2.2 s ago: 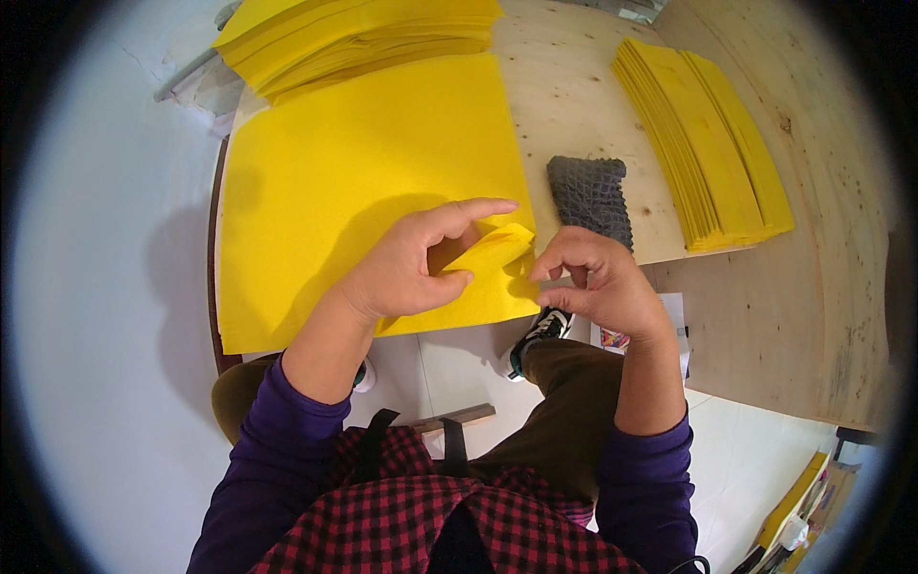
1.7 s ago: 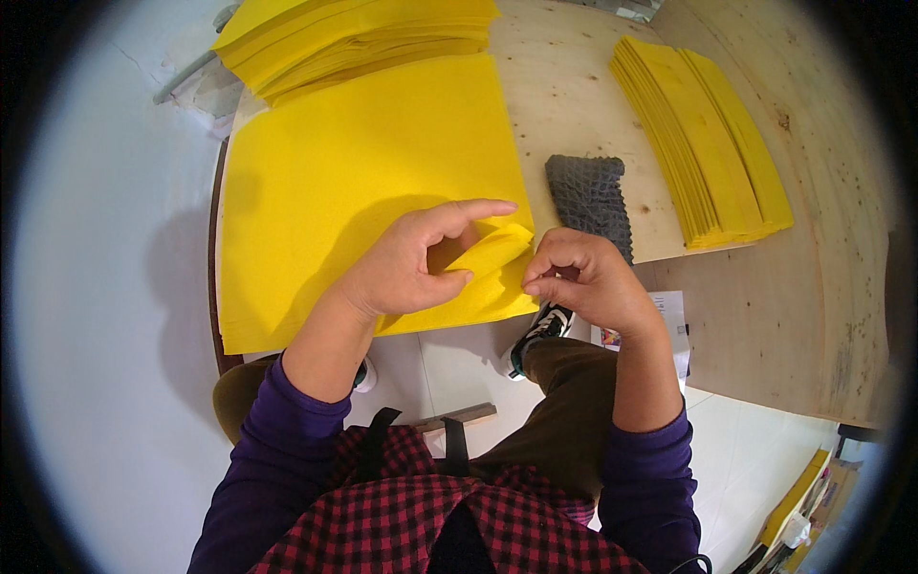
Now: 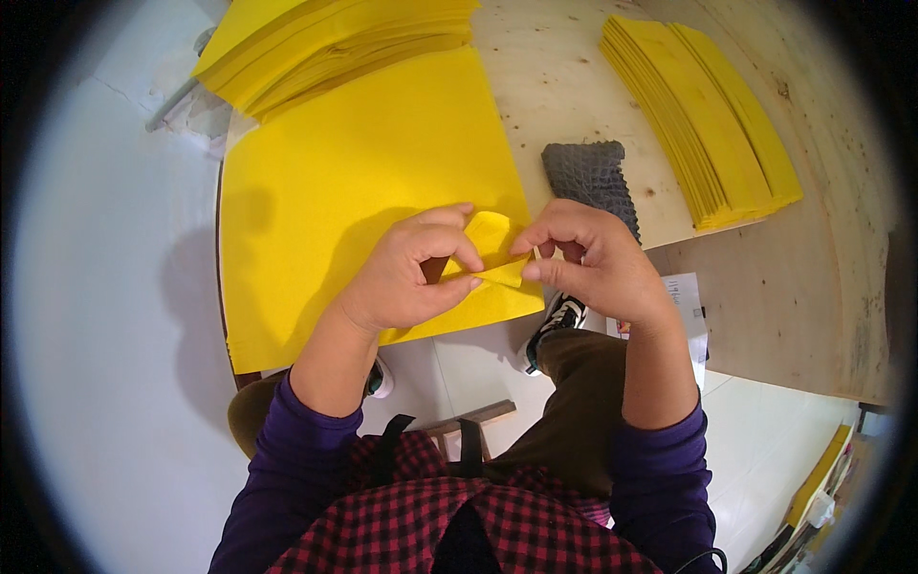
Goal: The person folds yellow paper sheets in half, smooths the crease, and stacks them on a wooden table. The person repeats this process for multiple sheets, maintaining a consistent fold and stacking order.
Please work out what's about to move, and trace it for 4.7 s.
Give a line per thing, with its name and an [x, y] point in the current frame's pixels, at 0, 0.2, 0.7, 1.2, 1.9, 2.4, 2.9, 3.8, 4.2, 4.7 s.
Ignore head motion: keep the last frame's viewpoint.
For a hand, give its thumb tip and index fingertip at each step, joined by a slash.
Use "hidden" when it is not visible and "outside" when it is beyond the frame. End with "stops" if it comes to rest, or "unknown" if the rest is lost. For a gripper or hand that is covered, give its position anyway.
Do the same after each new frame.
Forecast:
left hand: [473, 278]/[471, 270] [474, 277]/[467, 270] [478, 287]/[467, 275] [479, 283]/[466, 275] [482, 281]/[463, 274] [484, 287]/[462, 276] [486, 287]/[462, 276] [485, 282]/[463, 275] [484, 283]/[464, 276] [482, 310]/[471, 264]
right hand: [522, 269]/[526, 254] [530, 275]/[530, 258] [520, 274]/[527, 264] [523, 273]/[523, 253] [524, 275]/[533, 260] [529, 272]/[540, 257] [533, 283]/[543, 269] [542, 286]/[537, 279] [534, 286]/[531, 275] [508, 260]/[515, 248]

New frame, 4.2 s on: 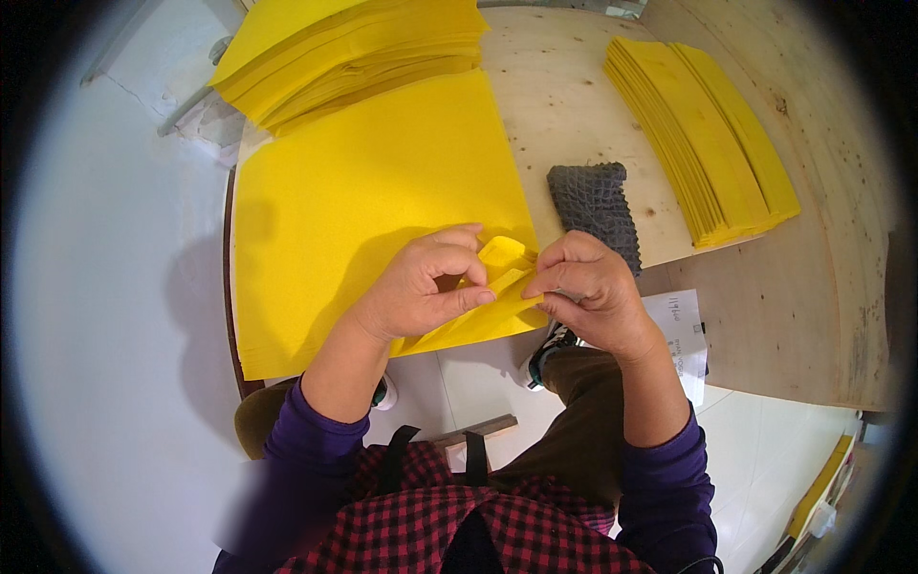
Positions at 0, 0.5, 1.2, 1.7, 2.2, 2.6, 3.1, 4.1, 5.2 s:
bunch of yellow paper sheets: [376, 214] [376, 213] [377, 213] [379, 212] [374, 216] [375, 216] [374, 216] [367, 216] [365, 230]
left hand: [491, 299]/[472, 292] [488, 325]/[479, 281] [474, 295]/[460, 280] [474, 297]/[458, 280] [475, 295]/[458, 279] [475, 296]/[460, 280] [477, 299]/[467, 284] [482, 304]/[502, 212] [319, 354]/[306, 299]
right hand: [538, 303]/[535, 292] [514, 278]/[521, 267] [532, 308]/[532, 291] [590, 228]/[599, 225] [569, 280]/[570, 262] [530, 301]/[534, 289] [524, 288]/[533, 279] [528, 282]/[514, 235] [534, 258]/[523, 249]

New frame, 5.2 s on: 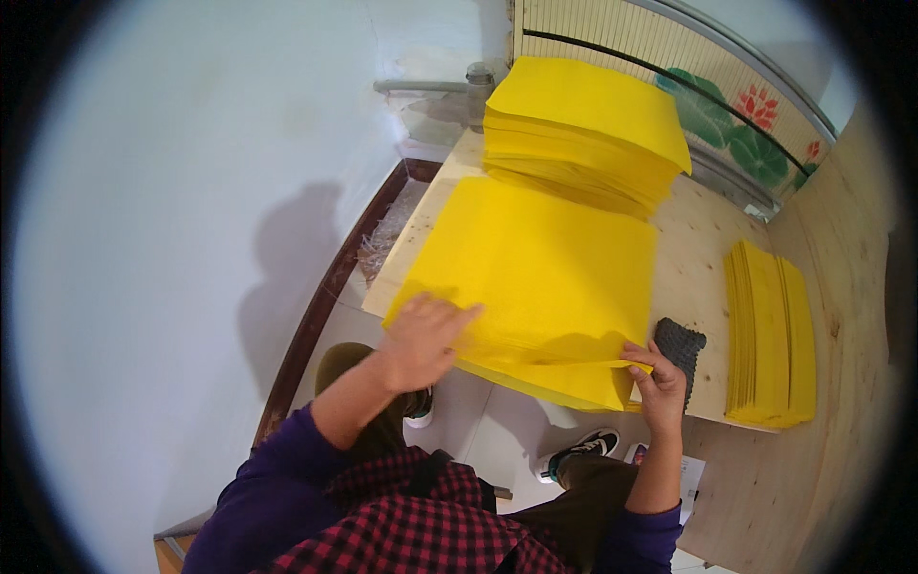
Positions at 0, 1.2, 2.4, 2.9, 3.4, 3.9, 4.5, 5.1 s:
left hand: [451, 347]/[478, 305] [408, 259]/[420, 254] [420, 258]/[414, 264] [416, 245]/[411, 258] [423, 260]/[416, 264] stops
right hand: [629, 368]/[627, 358] [658, 351]/[657, 344] [647, 334]/[646, 339] [659, 331]/[655, 333] [654, 337]/[654, 339] [644, 332]/[652, 327] [650, 330]/[666, 317] [422, 307]/[460, 265]

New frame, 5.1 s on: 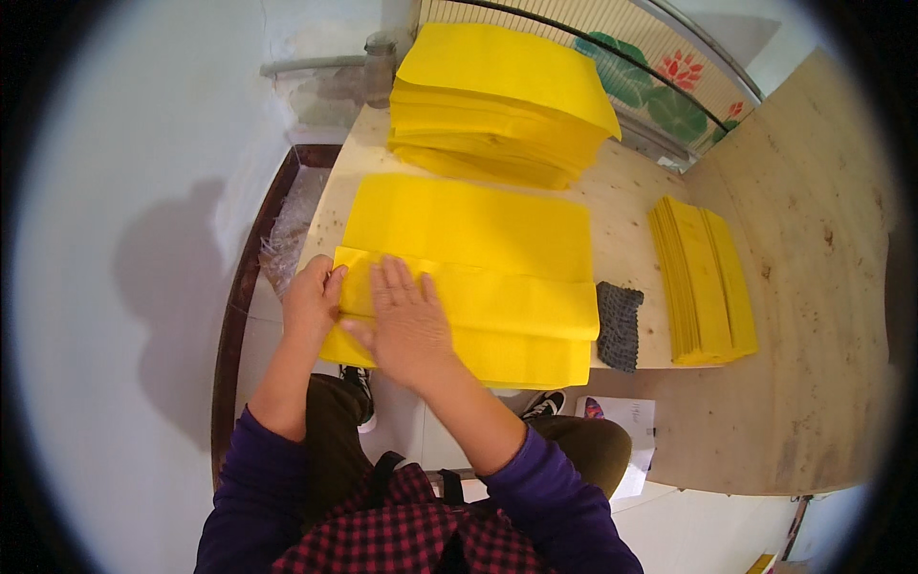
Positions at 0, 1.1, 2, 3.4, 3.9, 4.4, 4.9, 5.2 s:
left hand: [340, 268]/[328, 275] [472, 309]/[453, 262] [468, 308]/[455, 262] [335, 300]/[320, 270] [322, 305]/[342, 302] [314, 282]/[331, 279] [358, 218]/[366, 217] [367, 213]/[372, 209]
right hand: [353, 321]/[384, 263] [514, 314]/[549, 277] [469, 316]/[494, 272] [580, 342]/[601, 315] [607, 339]/[585, 339] [590, 309]/[593, 324] [580, 256]/[586, 270] [577, 244]/[580, 247]

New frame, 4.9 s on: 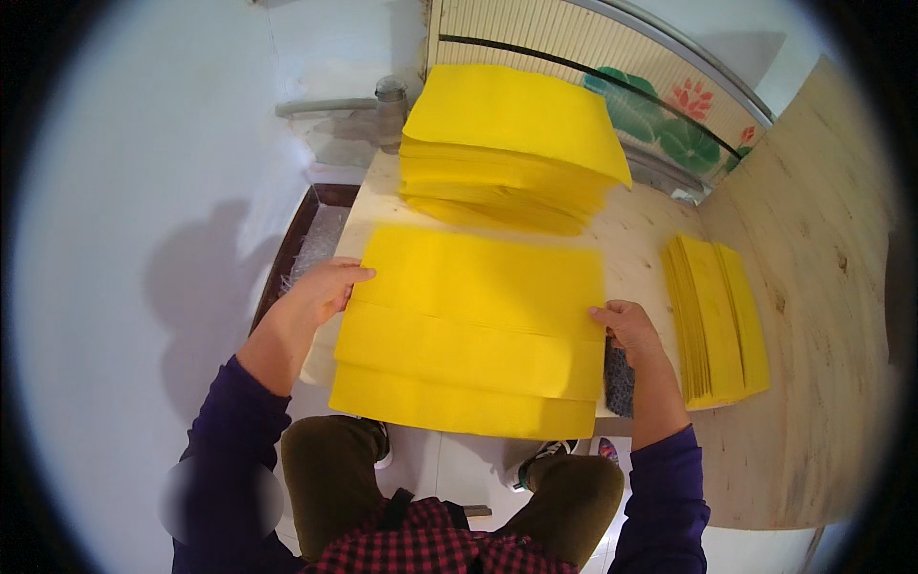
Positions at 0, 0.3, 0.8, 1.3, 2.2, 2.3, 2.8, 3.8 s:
bunch of yellow paper sheets: [476, 316] [477, 313] [477, 313] [471, 341] [473, 335] [472, 335] [469, 339] [480, 341]
left hand: [371, 273]/[379, 270] [380, 267]/[385, 262] [369, 283]/[373, 272] [362, 302]/[359, 293] [340, 278]/[349, 267] [340, 275]/[350, 262] [479, 345]/[482, 306] [470, 348]/[475, 312]
right hand: [590, 307]/[597, 319] [587, 294]/[591, 297] [598, 312]/[598, 306] [589, 346]/[591, 340] [595, 350]/[597, 342] [595, 350]/[597, 343] [590, 350]/[594, 342] [639, 346]/[612, 311]

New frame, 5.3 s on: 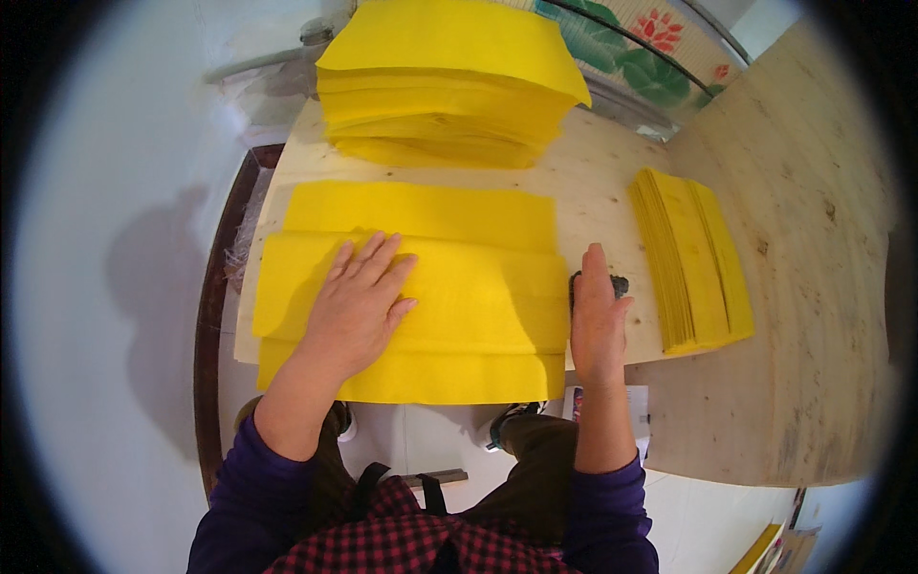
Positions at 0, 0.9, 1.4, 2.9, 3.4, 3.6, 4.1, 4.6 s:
bunch of yellow paper sheets: hidden [402, 294] [405, 290] [409, 280] [420, 292] [420, 290] [408, 286] [418, 293]
right hand: [631, 296]/[595, 250] [598, 286]/[580, 242] [451, 309]/[480, 246] [349, 267]/[382, 222] [486, 271]/[527, 235] unknown

